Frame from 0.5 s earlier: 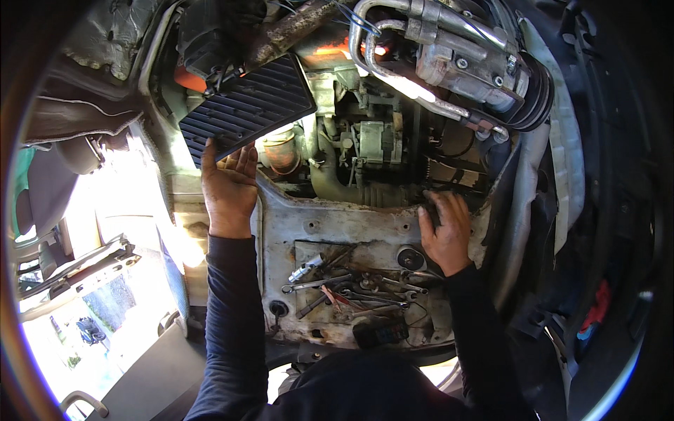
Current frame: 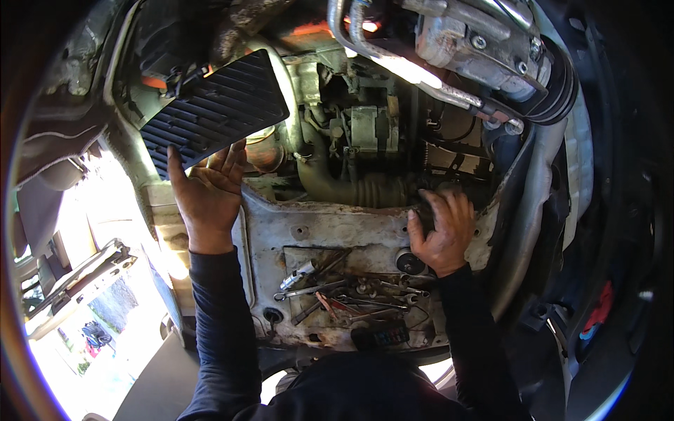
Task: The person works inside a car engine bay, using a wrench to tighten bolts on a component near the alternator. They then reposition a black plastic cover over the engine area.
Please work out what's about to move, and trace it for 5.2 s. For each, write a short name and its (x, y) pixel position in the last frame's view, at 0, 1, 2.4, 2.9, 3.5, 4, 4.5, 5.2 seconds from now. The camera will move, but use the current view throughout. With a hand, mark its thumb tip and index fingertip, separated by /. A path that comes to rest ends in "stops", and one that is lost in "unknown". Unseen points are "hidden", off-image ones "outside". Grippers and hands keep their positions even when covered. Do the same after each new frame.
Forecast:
black ribbed work light panel: (216, 111) (241, 43) (214, 67) stops
left hand: (176, 152)/(209, 133) (207, 66)/(224, 55) (251, 151)/(234, 133) (233, 182)/(209, 164) (233, 180)/(219, 156) (237, 170)/(221, 147) (242, 166)/(224, 144) (345, 369)/(341, 352)
right hand: (414, 212)/(425, 192) (410, 211)/(424, 194) (408, 216)/(423, 199) (409, 216)/(422, 199) (412, 210)/(426, 196) (411, 200)/(426, 188) (412, 193)/(429, 183) (415, 191)/(422, 180)

